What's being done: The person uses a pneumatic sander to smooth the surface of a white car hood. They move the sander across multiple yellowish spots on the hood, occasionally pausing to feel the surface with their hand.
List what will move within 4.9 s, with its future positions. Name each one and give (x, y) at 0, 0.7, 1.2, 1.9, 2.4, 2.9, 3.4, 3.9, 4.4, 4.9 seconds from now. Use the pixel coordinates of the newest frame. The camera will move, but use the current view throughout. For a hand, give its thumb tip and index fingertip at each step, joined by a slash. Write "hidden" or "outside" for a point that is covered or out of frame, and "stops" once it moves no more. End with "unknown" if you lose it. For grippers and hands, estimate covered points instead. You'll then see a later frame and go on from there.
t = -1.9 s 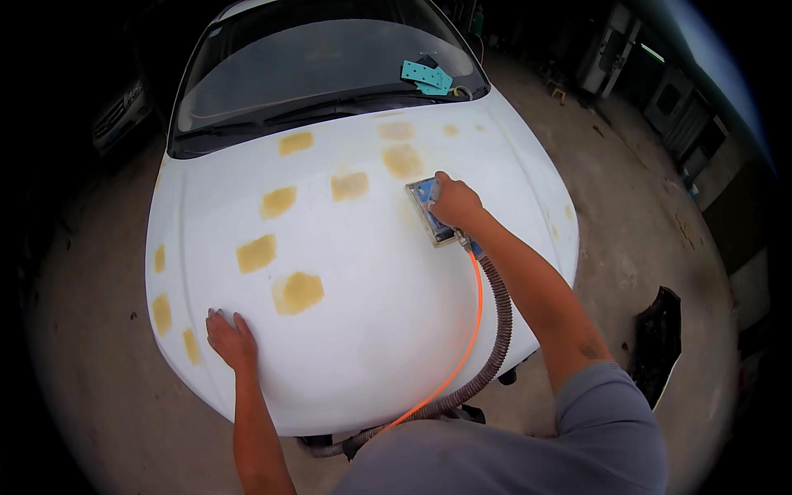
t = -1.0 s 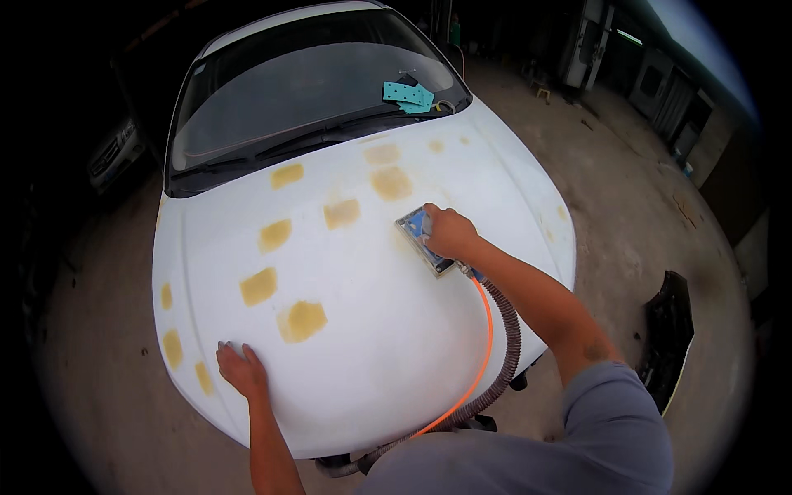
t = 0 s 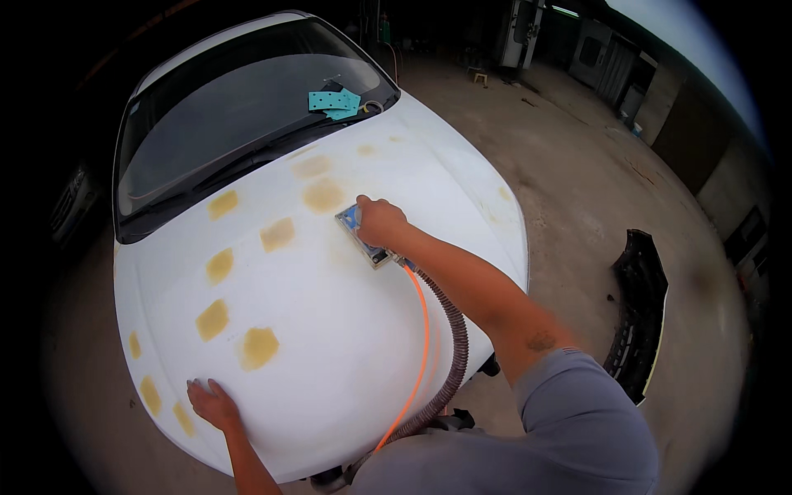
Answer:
blue pneumatic sander with hoses: (364, 234) (365, 246) (372, 233) (374, 233) (373, 234) (376, 225) (353, 229) (352, 229) (359, 260) (354, 245)
left hand: (209, 382)/(193, 382) (209, 380)/(193, 379) (212, 379)/(197, 378) (214, 380)/(197, 379) (214, 381)/(198, 381) (269, 391)/(247, 378) (375, 270)/(344, 238) (359, 225)/(345, 201) (365, 259)/(346, 235) (357, 241)/(334, 225)
right hand: (364, 231)/(365, 208) (366, 243)/(367, 217) (367, 230)/(371, 199) (367, 234)/(373, 198) (366, 233)/(373, 200) (352, 204)/(378, 205) (343, 196)/(352, 210) (389, 224)/(391, 236) (433, 261)/(439, 265) (436, 276)/(443, 276)

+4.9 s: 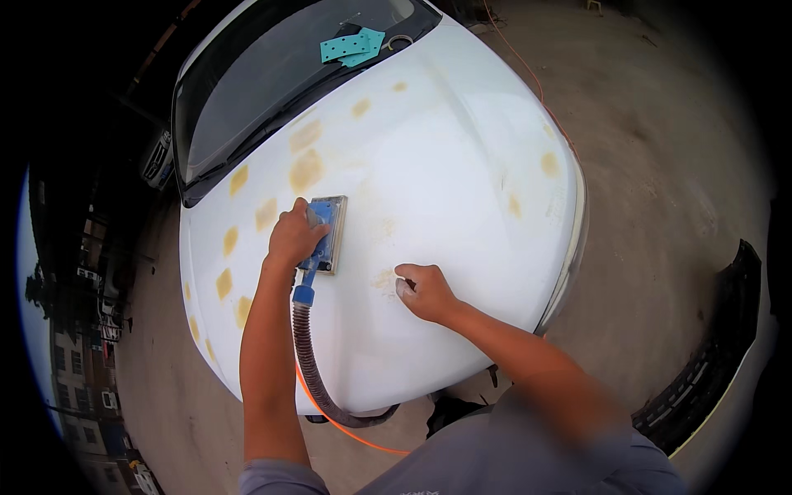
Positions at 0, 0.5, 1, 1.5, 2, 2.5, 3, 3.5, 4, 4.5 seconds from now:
blue pneumatic sander with hoses: (323, 233) (326, 239) (322, 243) (320, 252) (308, 254) (309, 261) (306, 268) (314, 260) (322, 256) (323, 249)
left hand: (324, 229)/(303, 212) (329, 232)/(303, 223) (325, 238)/(299, 225) (324, 248)/(299, 234) (309, 258)/(289, 236) (308, 270)/(290, 245) (305, 278)/(287, 252) (314, 268)/(294, 243) (322, 263)/(302, 239) (325, 255)/(302, 230)
right hand: (406, 281)/(415, 283) (491, 210)/(497, 211) stops

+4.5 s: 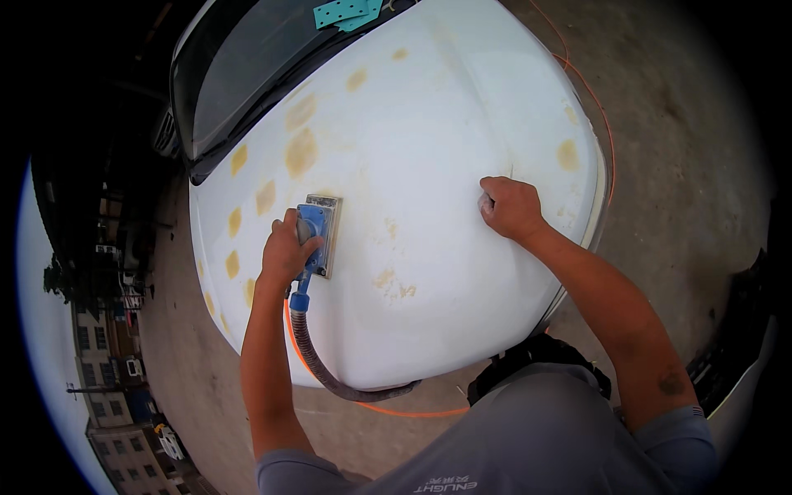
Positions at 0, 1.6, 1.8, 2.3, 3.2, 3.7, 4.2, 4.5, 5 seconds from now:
blue pneumatic sander with hoses: (317, 235) (315, 245) (302, 233) (313, 223) (317, 244) (323, 246) (324, 234) (296, 227) (298, 222)
left hand: (319, 241)/(296, 216) (313, 255)/(295, 229) (304, 243)/(285, 219) (312, 231)/(294, 206) (319, 255)/(298, 227) (324, 259)/(304, 234) (320, 246)/(299, 221) (300, 231)/(278, 209) (303, 225)/(281, 205)

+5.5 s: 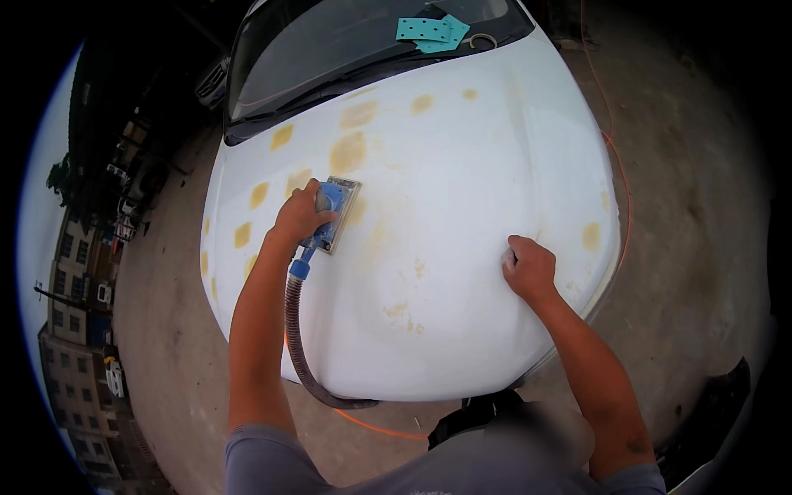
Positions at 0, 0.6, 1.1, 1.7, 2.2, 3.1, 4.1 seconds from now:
blue pneumatic sander with hoses: (332, 214) (335, 217) (350, 236) (354, 221) (339, 205) (338, 207) (376, 210)
left hand: (334, 218)/(319, 191) (339, 223)/(322, 195) (344, 247)/(331, 216) (357, 224)/(337, 195) (347, 205)/(323, 186) (351, 203)/(323, 189) (390, 167)/(389, 178)
right hand: (515, 252)/(520, 256) (513, 249)/(518, 254) (513, 252)/(518, 255) (514, 252)/(519, 255) (511, 251)/(516, 253) (510, 251)/(517, 256) (355, 224)/(380, 186)

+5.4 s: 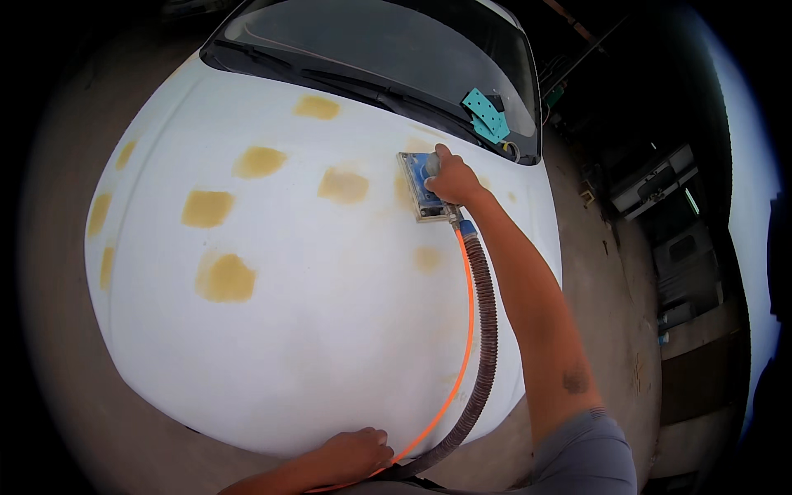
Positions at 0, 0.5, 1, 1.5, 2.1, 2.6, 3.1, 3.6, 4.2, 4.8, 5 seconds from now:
blue pneumatic sander with hoses: (424, 186) (423, 231) (434, 197) (468, 338) (565, 351) (553, 356) (556, 291) (528, 228) (451, 187) (450, 167) (438, 181)
left hand: (391, 462)/(383, 459) (417, 371)/(419, 363) (382, 267)/(377, 243) (427, 251)/(414, 211) (476, 342)/(476, 293) (470, 267)/(457, 221) unknown
right hand: (433, 188)/(444, 155) (442, 249)/(438, 209) (445, 211)/(442, 177) (488, 373)/(495, 330) (567, 372)/(602, 353) (559, 376)/(589, 353) (567, 316)/(597, 284) (547, 250)/(572, 210) (453, 179)/(468, 152) (450, 157)/(461, 135) (439, 171)/(454, 143)

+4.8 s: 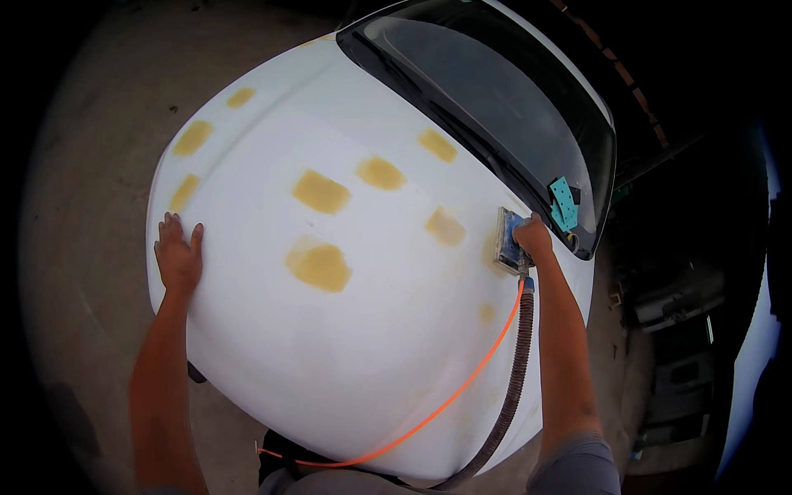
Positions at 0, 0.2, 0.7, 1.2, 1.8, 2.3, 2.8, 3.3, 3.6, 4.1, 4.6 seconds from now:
blue pneumatic sander with hoses: (512, 240) (498, 250) (498, 241) (499, 249) (516, 231) (505, 244) (502, 252) (509, 233) (507, 239) (500, 246) (490, 247)
right hand: (517, 233)/(532, 215) (504, 243)/(524, 221) (498, 229)/(523, 216) (499, 237)/(522, 221) (513, 216)/(533, 206) (507, 226)/(528, 218) (504, 233)/(527, 224) (509, 215)/(522, 211) (507, 223)/(529, 212) (502, 228)/(525, 217) (493, 230)/(519, 218)

